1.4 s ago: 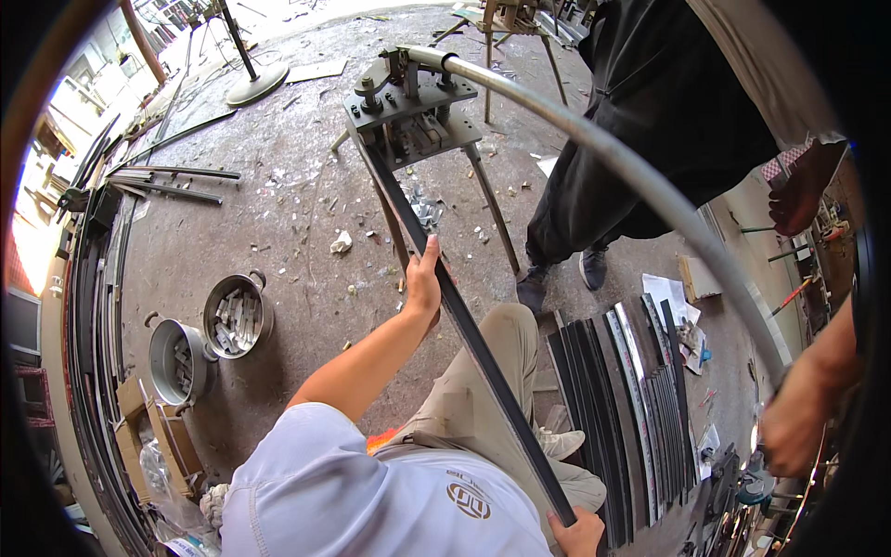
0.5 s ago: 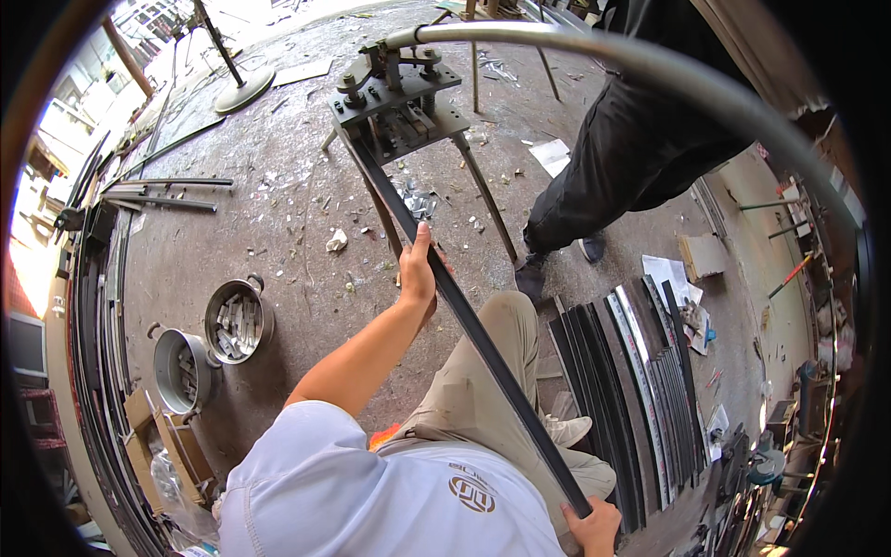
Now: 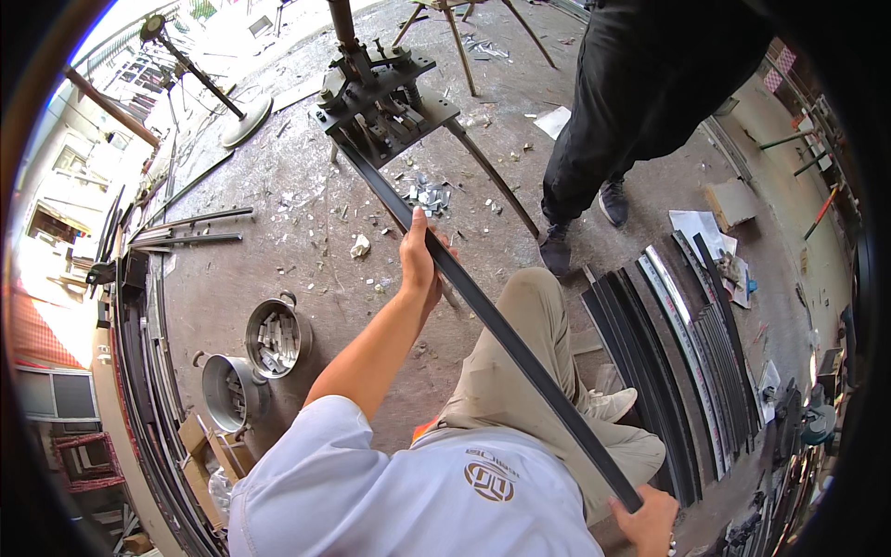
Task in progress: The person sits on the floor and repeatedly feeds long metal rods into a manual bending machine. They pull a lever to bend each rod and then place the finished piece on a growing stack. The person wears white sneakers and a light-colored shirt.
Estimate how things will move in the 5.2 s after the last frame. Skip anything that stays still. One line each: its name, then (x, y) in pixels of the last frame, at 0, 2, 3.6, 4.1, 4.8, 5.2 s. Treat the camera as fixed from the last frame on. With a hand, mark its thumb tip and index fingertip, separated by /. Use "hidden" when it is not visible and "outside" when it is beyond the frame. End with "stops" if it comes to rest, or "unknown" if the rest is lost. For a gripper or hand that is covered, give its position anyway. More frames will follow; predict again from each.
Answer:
long black metal profile: (498, 329) (691, 394) (663, 359) stops
long black metal profile with white printed film: (689, 356) (689, 356) (682, 368) (692, 357) (727, 382) (719, 350)
left hand: (413, 210)/(433, 229) (519, 365)/(525, 338) (522, 348)/(530, 329) (610, 322)/(598, 304) (739, 325)/(743, 300) (739, 304)/(738, 286)
right hand: (611, 503)/(634, 504) (692, 420)/(701, 410) (683, 379)/(682, 379) (697, 374)/(696, 377) (684, 437)/(683, 438) (691, 449)/(724, 444)

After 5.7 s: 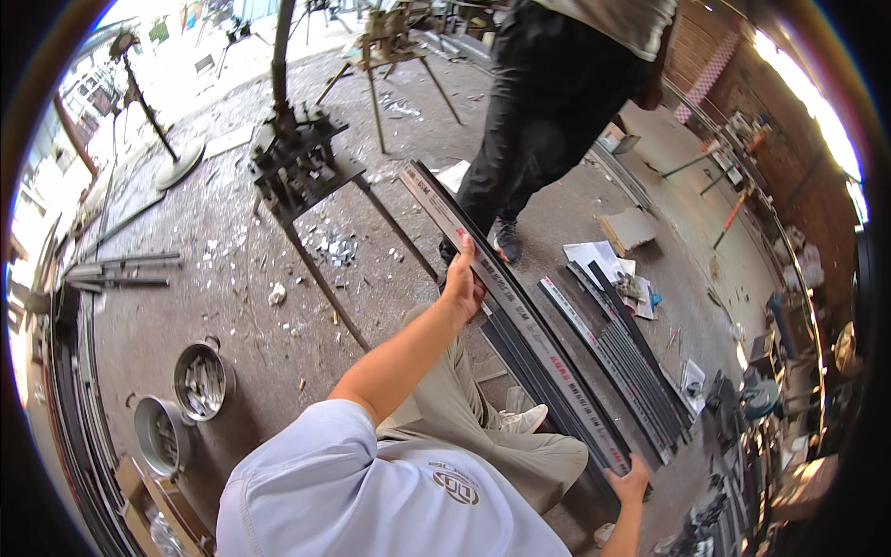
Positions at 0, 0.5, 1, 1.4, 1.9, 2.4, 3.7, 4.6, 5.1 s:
long black metal profile with white printed film: (526, 317) (454, 295) (443, 289) (441, 282) (445, 285) (436, 279) (436, 290) (436, 286) (438, 282)
left hand: (463, 234)/(494, 250) (390, 218)/(398, 229) (381, 216)/(388, 226) (379, 206)/(386, 217) (389, 211)/(382, 221) (385, 209)/(379, 220) (380, 211)/(382, 222) stops
right hand: (608, 473)/(631, 455) (586, 456)/(606, 448) (572, 452)/(595, 443) (564, 426)/(585, 422) (549, 422)/(575, 412) (548, 419)/(576, 409) (549, 419)/(573, 420) (551, 418)/(577, 414) (553, 418)/(582, 407)

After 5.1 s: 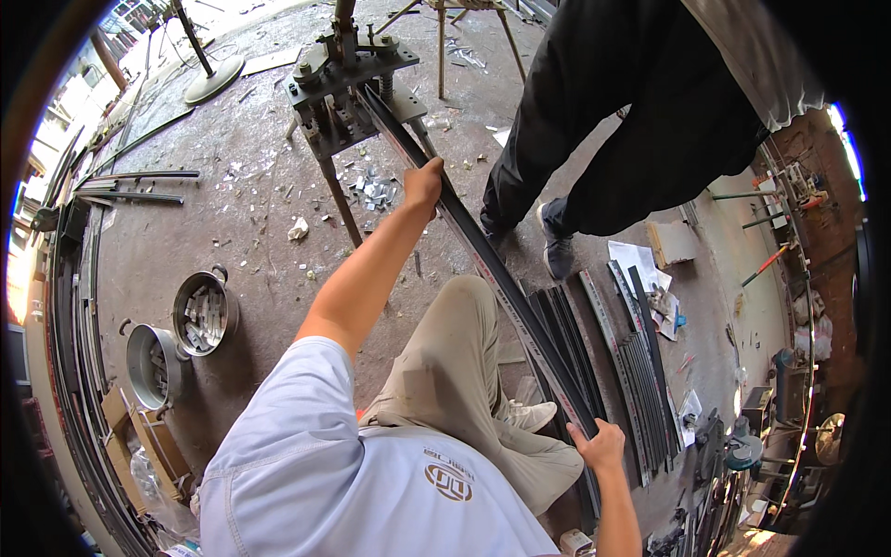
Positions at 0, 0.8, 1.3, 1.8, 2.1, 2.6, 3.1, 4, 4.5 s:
long black metal profile with white printed film: (484, 256) (488, 258) (487, 259) (497, 289) (487, 288) (486, 278) (474, 270) (462, 292) (463, 280)
left hand: (439, 162)/(438, 178) (448, 159)/(438, 176) (443, 163)/(435, 173) (472, 223)/(462, 223) (467, 220)/(454, 221) (465, 204)/(454, 206) (453, 188)/(449, 190) (434, 222)/(429, 228) (424, 193)/(421, 202)
right hand: (568, 429)/(596, 423) (569, 428)/(598, 423) (563, 428)/(584, 428) (578, 468)/(597, 470) (561, 471)/(581, 469) (550, 465)/(566, 466) (538, 457)/(557, 453) (552, 476)/(567, 477) (555, 465)/(578, 463)

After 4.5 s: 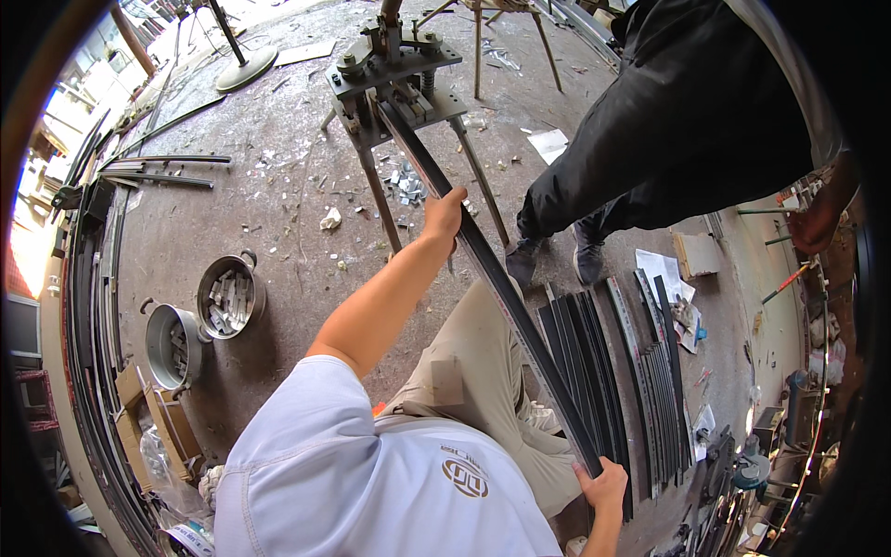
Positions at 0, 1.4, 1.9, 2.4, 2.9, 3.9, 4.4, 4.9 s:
long black metal profile with white printed film: (497, 278) (501, 283) (499, 280) (501, 279) (511, 289) (770, 515) (721, 509) (723, 510)
left hand: (462, 190)/(458, 199) (462, 186)/(458, 196) (463, 187)/(452, 195) (459, 182)/(457, 192) (480, 207)/(476, 217) (557, 362)/(547, 364) (552, 387)/(541, 387) (545, 399)/(533, 398)
right hand: (573, 468)/(595, 468) (573, 461)/(595, 467) (575, 460)/(597, 466) (575, 461)/(599, 467) (589, 471)/(606, 473) (747, 489)/(741, 500) (730, 496)/(728, 490) (730, 492)/(725, 485)

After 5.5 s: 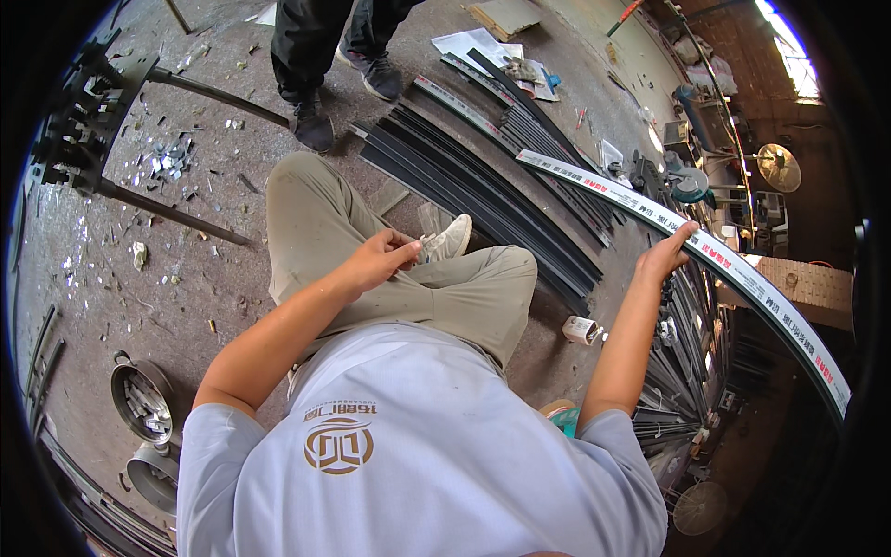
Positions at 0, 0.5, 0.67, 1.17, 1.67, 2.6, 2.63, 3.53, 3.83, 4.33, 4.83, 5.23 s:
long black metal profile with white printed film: (693, 242) (649, 218) (615, 189) (437, 154) (343, 139) (320, 137) (320, 136) (307, 134) (295, 132) (295, 136) (304, 136) (304, 135)
left hand: (420, 243)/(412, 249) (441, 242)/(435, 245) (466, 236)/(462, 231) (503, 192)/(501, 172) (321, 108)/(321, 125) (281, 106)/(282, 132) (281, 106)/(282, 132) (194, 90)/(209, 104) (186, 79)/(193, 90) (177, 87)/(183, 97) stops
right hand: (694, 223)/(683, 218) (713, 247)/(697, 229) (712, 248)/(692, 223) (575, 201)/(538, 193) (561, 276)/(583, 238) (553, 264)/(574, 256) (552, 263)/(573, 255) (512, 241)/(536, 225) (514, 241)/(539, 231) (507, 241)/(536, 234) (509, 239)/(542, 235) (509, 242)/(535, 228)

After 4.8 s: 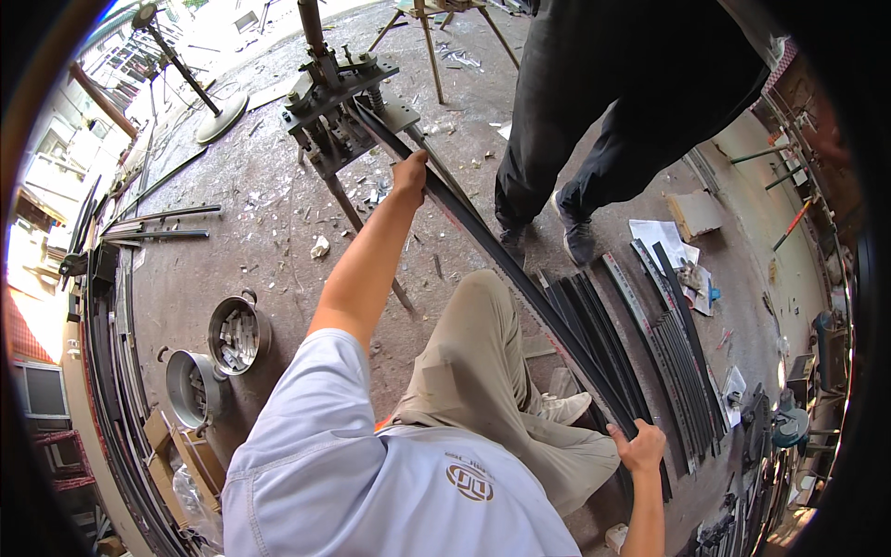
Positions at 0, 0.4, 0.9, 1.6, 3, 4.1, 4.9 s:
long black metal profile with white printed film: (505, 265) (505, 264) (504, 265) (506, 261) (474, 323) (444, 318) (439, 309)
left hand: (427, 154)/(426, 166) (426, 155)/(425, 167) (424, 154)/(424, 165) (430, 154)/(426, 167) (417, 229)/(413, 237) (393, 224)/(386, 228) (380, 208)/(375, 214)
right hand: (609, 427)/(637, 436) (608, 429)/(635, 428) (608, 427)/(634, 433) (610, 432)/(637, 436) (584, 498)/(601, 496) (573, 508)/(592, 508) (567, 499)/(588, 501)

